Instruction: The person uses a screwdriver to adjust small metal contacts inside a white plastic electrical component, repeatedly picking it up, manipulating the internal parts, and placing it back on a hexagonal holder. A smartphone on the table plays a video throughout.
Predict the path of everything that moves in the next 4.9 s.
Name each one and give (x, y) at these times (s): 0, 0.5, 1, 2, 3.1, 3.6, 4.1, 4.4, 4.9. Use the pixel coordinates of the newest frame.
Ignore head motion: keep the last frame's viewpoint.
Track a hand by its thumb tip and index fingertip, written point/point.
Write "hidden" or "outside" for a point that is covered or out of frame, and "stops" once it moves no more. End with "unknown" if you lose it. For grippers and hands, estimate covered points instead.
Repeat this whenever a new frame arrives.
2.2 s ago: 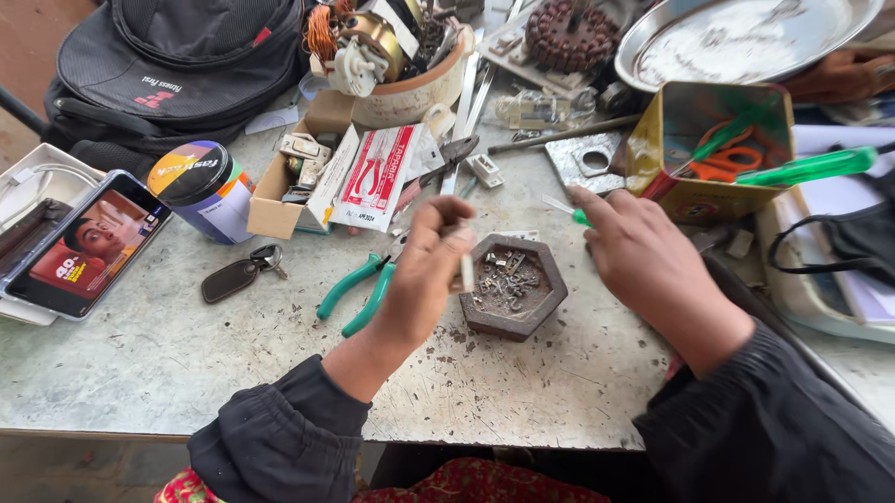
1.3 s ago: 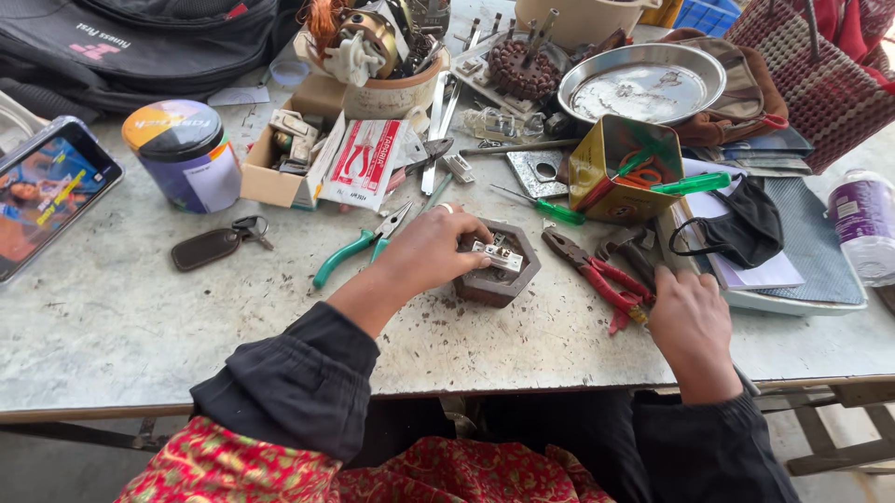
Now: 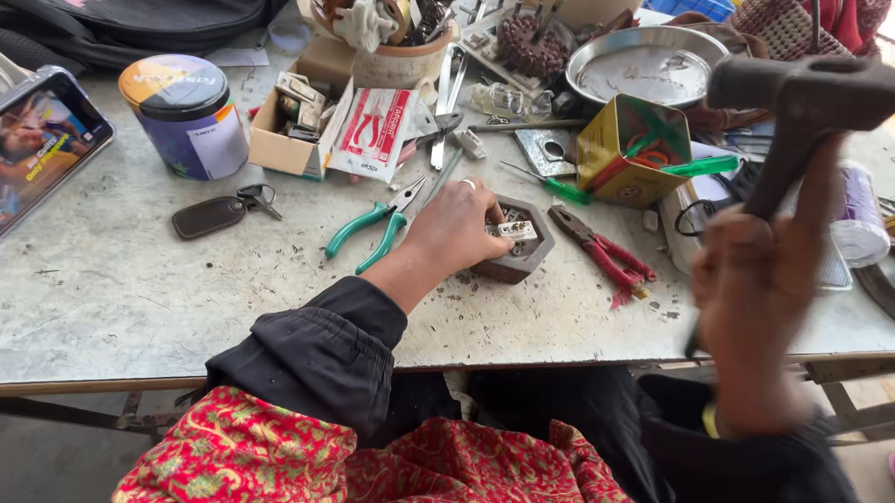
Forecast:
white plastic electrical switch: (516, 231) (514, 229) (510, 233) (503, 239) hidden hidden (386, 85) (449, 141) (455, 146)
dark metal hammer: (772, 182) (596, 236) (582, 246) (627, 241) hidden (650, 268) stops
left hand: (507, 244)/(493, 227) (506, 242)/(492, 222) (509, 240)/(491, 219) (501, 250)/(483, 231) (290, 106)/(314, 99) unknown
right hand: (676, 247)/(651, 242) (615, 275)/(598, 254) (625, 277)/(624, 268) (630, 272)/(617, 263) unknown

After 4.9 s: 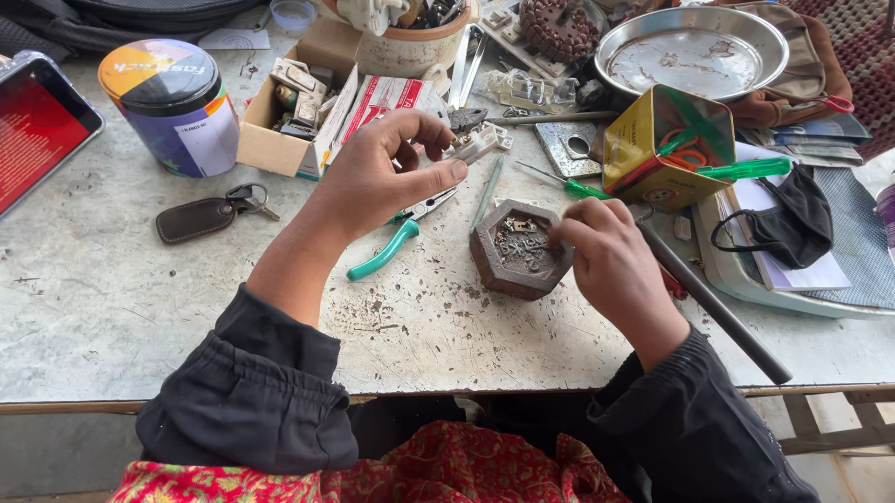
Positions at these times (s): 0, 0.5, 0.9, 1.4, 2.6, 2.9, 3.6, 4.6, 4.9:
white plastic electrical switch: (474, 145) (502, 212) (506, 230) (523, 239) (521, 249) (515, 226) (518, 246) (516, 239) (512, 239)
left hand: (461, 177)/(450, 155) (492, 231)/(485, 205) (504, 244)/(510, 215) (520, 258)/(531, 223) (514, 270)/(534, 233) (512, 239)/(527, 209) (517, 241)/(548, 226) (516, 243)/(539, 222) (512, 236)/(532, 220)
right hand: (577, 245)/(556, 242) (580, 246)/(558, 241) (572, 242)/(556, 228) (537, 263)/(544, 235) (543, 267)/(543, 252) (538, 262)/(533, 257) (553, 259)/(552, 248) stops

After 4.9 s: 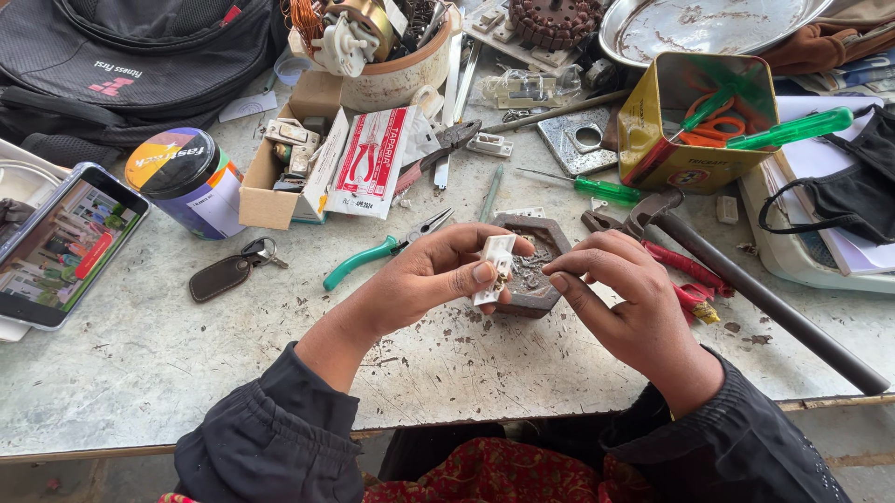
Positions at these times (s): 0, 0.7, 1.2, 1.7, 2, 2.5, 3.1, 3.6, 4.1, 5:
white plastic electrical switch: (495, 268) (424, 220) (409, 226) (405, 220) (407, 225) (404, 230) (399, 230) (407, 239) (415, 249) (416, 249)
green-handled screwdriver: (579, 184) (579, 184) (574, 172) (503, 272) (502, 280) (502, 290) (499, 294) (504, 299) (520, 289) (523, 288)
left hand: (488, 269)/(519, 242) (422, 202)/(448, 201) (391, 174)/(426, 215) (377, 173)/(410, 206) (380, 183)/(408, 212) (381, 206)/(402, 220) (401, 227)/(417, 234) (420, 233)/(451, 225) (399, 241)/(446, 223) (408, 239)/(440, 203)
right hand: (552, 283)/(552, 270) (636, 203)/(637, 188) (601, 182)/(605, 177) (517, 285)/(499, 271) (521, 288)/(500, 289) (523, 290)/(497, 305) (520, 290)/(485, 312) (509, 314)/(486, 289) (526, 306)/(504, 260) (529, 308)/(524, 261)

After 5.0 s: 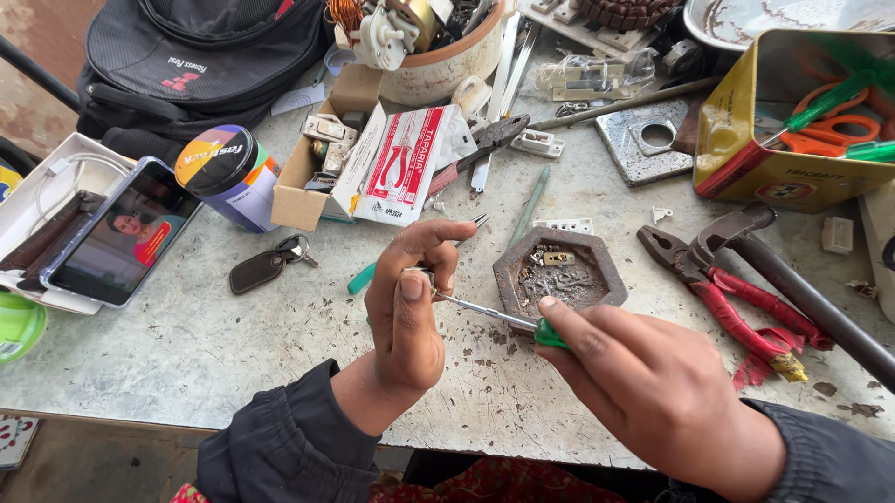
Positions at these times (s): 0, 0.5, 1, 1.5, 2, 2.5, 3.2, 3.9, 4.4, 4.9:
white plastic electrical switch: (422, 281) (435, 292) (442, 301) hidden hidden hidden (448, 300) (438, 287) hidden hidden
green-handled screwdriver: (545, 331) (546, 350) (526, 351) (514, 342) (549, 367) (513, 346) (555, 367) (555, 348) (518, 337) (547, 344)
left hand: (409, 273)/(456, 227) (416, 288)/(477, 245) (428, 292)/(490, 248) (439, 288)/(490, 251) (447, 292)/(501, 249) (446, 289)/(493, 254) (431, 288)/(497, 246) (428, 281)/(480, 229) (438, 282)/(485, 236) (433, 286)/(455, 302)
right hand: (551, 354)/(547, 302) (544, 373)/(526, 337) (539, 388)/(515, 340) (553, 386)/(519, 324) (554, 386)/(525, 351) (547, 402)/(512, 334) (569, 381)/(543, 360) (558, 376)/(549, 344) (540, 380)/(512, 329) (565, 391)/(518, 319)

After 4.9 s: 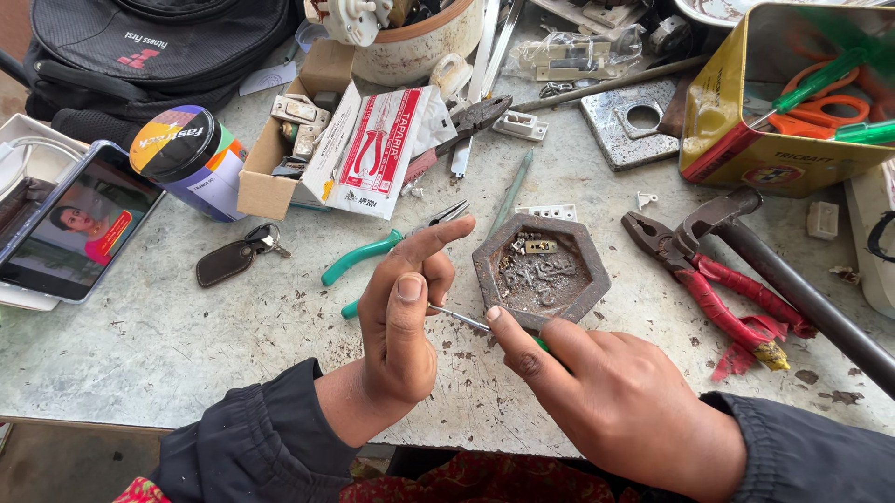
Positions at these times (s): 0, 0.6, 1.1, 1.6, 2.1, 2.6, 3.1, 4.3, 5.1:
green-handled screwdriver: (529, 340) (525, 340) (486, 326) (531, 347) (527, 355) (527, 351) (497, 333) (485, 332) (547, 352)
left hand: (408, 280)/(433, 297) (403, 268)/(432, 281) (409, 269)/(446, 260) (402, 268)/(460, 217) (402, 300)/(466, 235) (414, 282)/(476, 236) (419, 284)/(473, 240) (425, 275)/(478, 233) (419, 280)/(469, 260)
right hand: (547, 387)/(498, 314) (512, 363)/(492, 311) (521, 378)/(484, 310) (521, 374)/(490, 324) (532, 370)/(495, 359) (521, 371)/(499, 344) (534, 383)/(495, 315) (539, 394)/(485, 317) (540, 372)/(509, 334)

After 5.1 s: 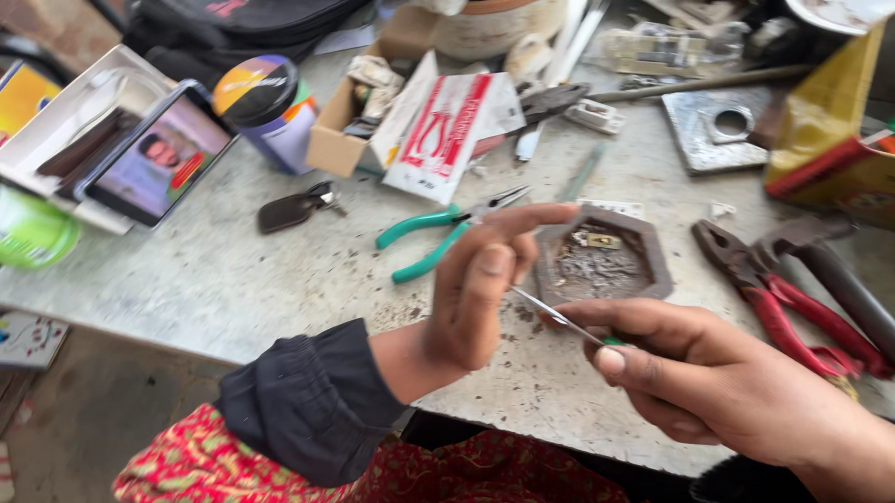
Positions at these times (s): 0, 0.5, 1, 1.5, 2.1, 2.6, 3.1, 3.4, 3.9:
green-handled screwdriver: (606, 344) (550, 299) (602, 344) (559, 322) (610, 334) (558, 307) (629, 332) (559, 303) (579, 298)
left hand: (496, 248)/(547, 236) (499, 242)/(531, 251) (482, 246)/(542, 216) (500, 258)/(512, 276) (489, 249)/(546, 205) (491, 249)/(534, 231) (498, 246)/(550, 222) (488, 246)/(523, 242) (577, 291)/(581, 223)
right hand: (597, 362)/(565, 321) (602, 368)/(558, 292) (596, 375)/(566, 318) (580, 374)/(553, 313) (608, 365)/(575, 309) (599, 368)/(561, 304) (599, 348)/(566, 296) (605, 364)/(574, 301) (609, 347)/(590, 297)

